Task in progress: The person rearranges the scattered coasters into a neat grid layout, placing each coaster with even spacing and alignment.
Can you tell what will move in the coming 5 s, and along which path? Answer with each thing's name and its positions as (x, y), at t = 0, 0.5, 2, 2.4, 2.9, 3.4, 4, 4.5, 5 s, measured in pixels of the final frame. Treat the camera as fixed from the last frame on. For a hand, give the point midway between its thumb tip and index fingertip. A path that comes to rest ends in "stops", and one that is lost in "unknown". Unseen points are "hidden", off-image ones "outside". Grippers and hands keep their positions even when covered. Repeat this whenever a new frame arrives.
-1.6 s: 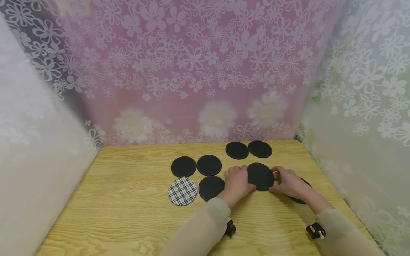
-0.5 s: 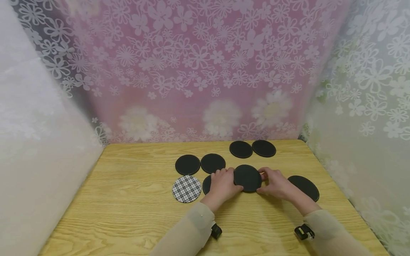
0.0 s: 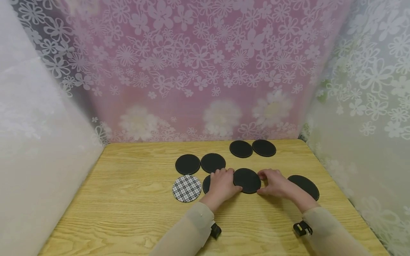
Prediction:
left hand: (242, 179) (239, 184) (239, 185) (239, 186) (240, 186) (239, 185) (245, 181) (260, 179) (274, 182)
right hand: (261, 184) (258, 183) (257, 187) (257, 188) (257, 188) (257, 187) (272, 181) (287, 182) (302, 185)

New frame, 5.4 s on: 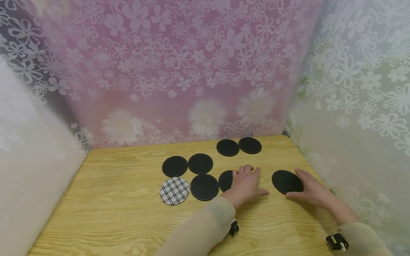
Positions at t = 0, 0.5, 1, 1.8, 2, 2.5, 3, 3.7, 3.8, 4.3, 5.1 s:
round black coaster: (288, 183) (288, 183) (286, 184) (283, 187) (283, 186) (281, 183) (268, 178) (264, 179) (263, 179) (262, 180) (259, 181)
left hand: (269, 181) (276, 183) (277, 186) (277, 190) (276, 189) (273, 184) (262, 179) (257, 182) (257, 182) (256, 182) (253, 181)
right hand: (295, 182) (297, 184) (298, 187) (295, 190) (295, 189) (293, 184) (280, 180) (275, 180) (275, 180) (274, 181) (271, 182)

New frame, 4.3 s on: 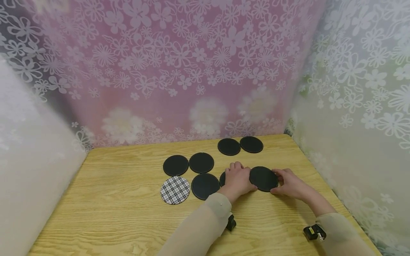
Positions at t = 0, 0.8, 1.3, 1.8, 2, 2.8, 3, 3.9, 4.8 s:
left hand: (257, 181) (254, 181) (255, 180) (253, 177) (246, 170) (226, 152) stops
right hand: (275, 180) (273, 182) (274, 182) (273, 175) (269, 168) (250, 149) (246, 149) (239, 149) (241, 152)

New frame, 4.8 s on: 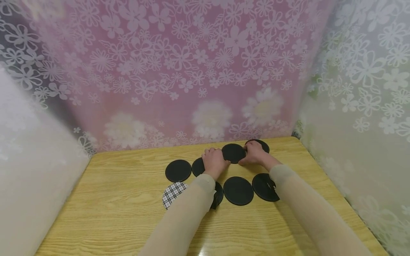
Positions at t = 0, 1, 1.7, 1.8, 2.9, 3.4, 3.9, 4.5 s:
round black coaster: (233, 153) (237, 155) (235, 158) (234, 159) (230, 166) stops
left hand: (230, 158) (234, 159) (232, 159) (231, 160) (225, 166) (226, 167) (227, 166) (234, 157)
right hand: (245, 156) (249, 155) (248, 158) (247, 159) (242, 165) (244, 166) (245, 165) (254, 157)

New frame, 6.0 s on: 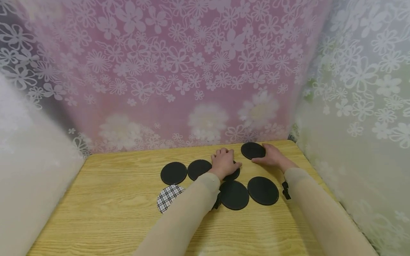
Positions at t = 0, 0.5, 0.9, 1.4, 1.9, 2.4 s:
round black coaster: (253, 151) (252, 151) (253, 158) (252, 159) (252, 156) (253, 160)
left hand: (242, 157) (242, 156) (245, 159) (247, 162) (247, 160) (248, 164)
right hand: (260, 151) (259, 152) (261, 157) (264, 161) (267, 152) (268, 155)

